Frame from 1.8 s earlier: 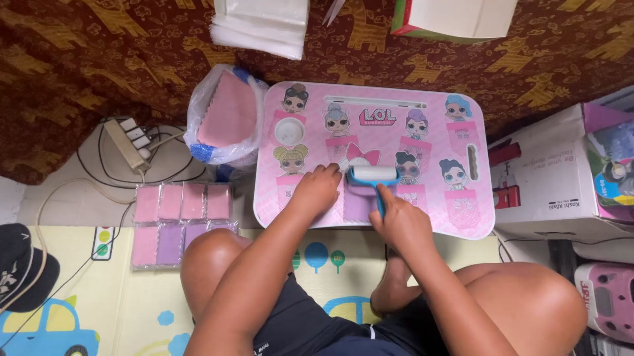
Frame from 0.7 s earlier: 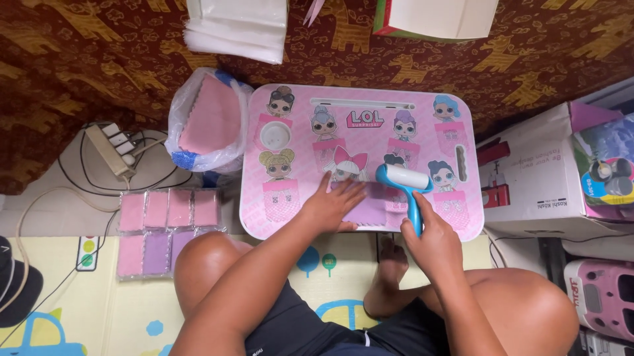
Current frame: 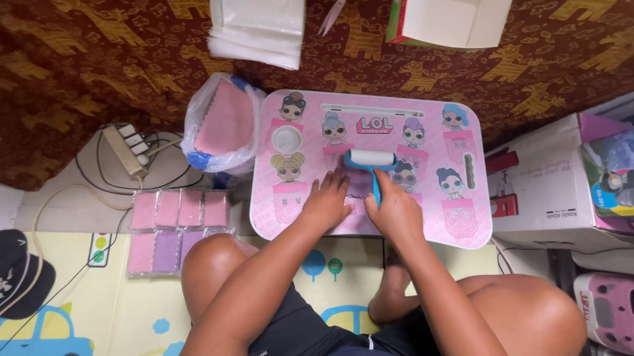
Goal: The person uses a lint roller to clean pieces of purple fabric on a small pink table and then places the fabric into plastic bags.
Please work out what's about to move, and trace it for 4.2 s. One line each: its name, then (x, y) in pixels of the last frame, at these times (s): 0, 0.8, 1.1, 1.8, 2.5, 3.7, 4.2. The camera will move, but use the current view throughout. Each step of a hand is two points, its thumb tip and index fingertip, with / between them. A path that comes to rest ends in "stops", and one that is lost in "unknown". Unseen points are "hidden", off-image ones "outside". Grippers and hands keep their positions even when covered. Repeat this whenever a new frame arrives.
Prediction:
blue lint roller: (372, 165) (361, 200) (374, 189) (378, 206) (386, 195) (408, 180) (354, 171)
left hand: (352, 207)/(348, 177) (327, 203)/(328, 182) (333, 211)/(340, 189) (333, 213)/(339, 191) (335, 215)/(340, 192) (333, 217)/(338, 192) (327, 207)/(325, 178)
right hand: (370, 197)/(375, 171) (365, 234)/(366, 209) (376, 219)/(381, 195) (384, 235)/(385, 211) (392, 226)/(393, 202) (448, 194)/(436, 175) (390, 177)/(375, 163)

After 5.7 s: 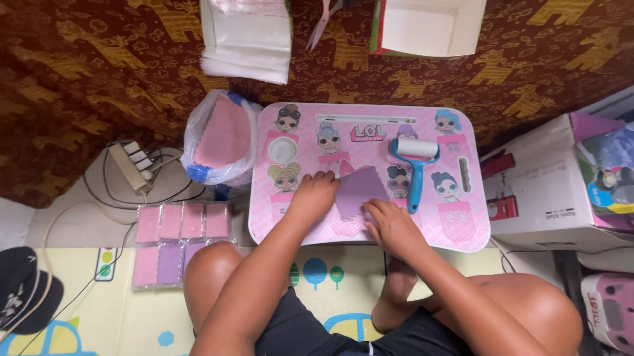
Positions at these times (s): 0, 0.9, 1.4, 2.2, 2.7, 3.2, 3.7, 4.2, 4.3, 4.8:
blue lint roller: (417, 161) (417, 161) (417, 161) (417, 161) (417, 161) (417, 161) (417, 161) (417, 160) (417, 158) (361, 186)
left hand: (329, 191)/(336, 185) (343, 222)/(342, 225) (344, 218)/(340, 218) (347, 202)/(346, 196) (345, 199)/(340, 183) (343, 198)/(345, 185) (343, 200)/(343, 189) (338, 200)/(342, 191) (337, 200)/(341, 192) (329, 196)/(332, 192)
right hand: (367, 224)/(364, 206) (374, 229)/(372, 214) (372, 231)/(373, 214) (378, 203)/(380, 190) (378, 190)/(380, 178) (380, 190)/(384, 174) (375, 198)/(375, 187) (403, 192)/(424, 175) (414, 189)/(427, 174) (394, 199)/(382, 181)

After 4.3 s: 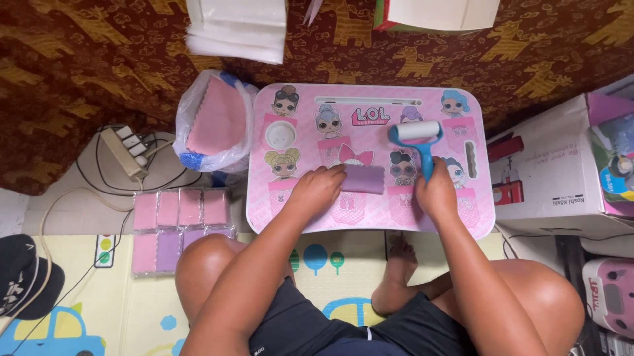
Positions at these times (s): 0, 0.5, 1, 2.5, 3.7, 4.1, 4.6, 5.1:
blue lint roller: (422, 143) (363, 172) (402, 178) (381, 177) (421, 147) (423, 155) (421, 144) (396, 157)
purple fabric cloth: (363, 179) (363, 178) (360, 178) (350, 178) (363, 178) stops
left hand: (338, 187)/(343, 179) (330, 183)/(334, 179) (333, 192)/(338, 186) (329, 189)/(342, 175) (342, 190)/(344, 176) (345, 190)/(346, 178) (338, 185)/(338, 162) (332, 197)/(335, 186)
right hand: (419, 175)/(432, 160) (397, 186)/(386, 168) (439, 188)/(426, 170) (417, 186)/(403, 171) (400, 184)/(414, 157) (374, 180)/(373, 173) (400, 170)/(413, 149) (399, 187)/(403, 163)

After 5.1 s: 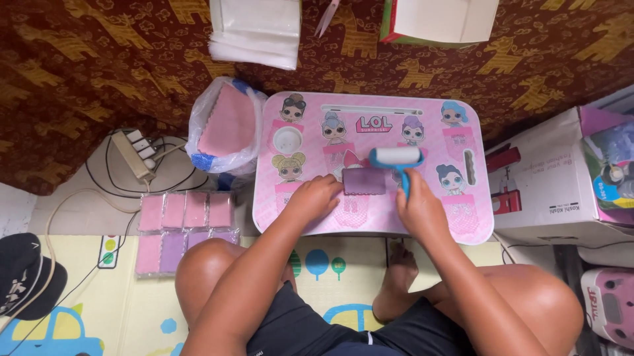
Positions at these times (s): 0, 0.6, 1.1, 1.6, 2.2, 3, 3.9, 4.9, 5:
blue lint roller: (398, 163) (372, 183) (364, 172) (368, 196) (368, 170) (363, 173) (450, 48) (442, 36) (442, 36)
left hand: (336, 201)/(339, 190) (335, 203)/(340, 193) (337, 203)/(340, 196) (334, 203)/(335, 200) (334, 200)/(331, 197) (333, 200)/(331, 193) (337, 200)/(346, 194) (309, 124)/(306, 109) (278, 87)/(279, 71)
right hand: (401, 192)/(405, 169) (374, 212)/(378, 192) (368, 201)/(371, 180) (375, 223)/(376, 203) (371, 196)/(374, 178) (367, 199)/(369, 180) (471, 92)/(447, 72) (418, 174)/(417, 156) (412, 176)/(412, 161)

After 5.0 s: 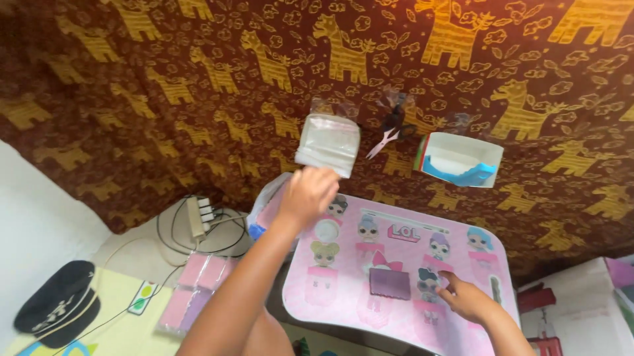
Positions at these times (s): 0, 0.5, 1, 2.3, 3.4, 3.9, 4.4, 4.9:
clear plastic bag: hidden hidden (335, 171) (387, 273) (394, 275) (391, 277) (399, 279) (399, 289)
left hand: (335, 188)/(337, 177) (313, 163)/(312, 166) (327, 181)/(330, 177) (374, 270)/(367, 245) (386, 279)/(399, 276) (385, 289)/(389, 258) (385, 290)/(394, 261) (387, 304)/(403, 286)
right hand: (437, 286)/(438, 273) (433, 285)/(436, 271) (424, 278)/(424, 261) (406, 287)/(402, 254) (404, 273)/(394, 289) (400, 299)/(395, 295) (413, 301)/(413, 299) (410, 301)/(407, 289)

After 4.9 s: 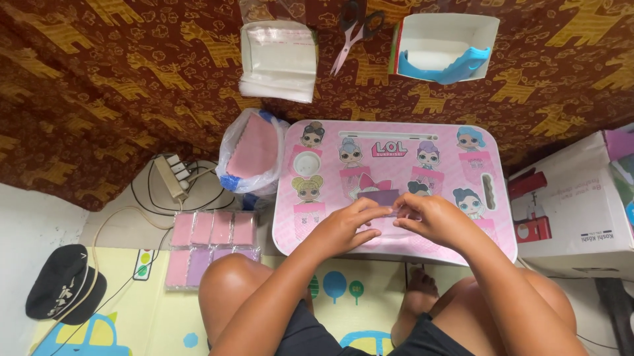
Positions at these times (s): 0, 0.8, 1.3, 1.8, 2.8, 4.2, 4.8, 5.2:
purple fabric cloth: (379, 200) (379, 200) (376, 205) (387, 190) (397, 192) (382, 198) (372, 202) (369, 209)
clear plastic bag: (386, 214) (358, 190) (349, 182) (346, 178) (366, 195) (363, 195) stops
left hand: (376, 232)/(390, 211) (338, 192)/(338, 191) (327, 184)/(329, 185) (323, 183)/(325, 184) (366, 213)/(367, 212) (368, 214)/(359, 171) (363, 206)/(357, 169) (376, 221)/(383, 210)
right hand: (400, 223)/(396, 211) (395, 188)/(389, 169) (392, 209)/(386, 191) (394, 196)/(384, 193) (402, 203)/(403, 188) (392, 204)/(385, 181) (378, 217)/(371, 185) (381, 212)/(370, 193)

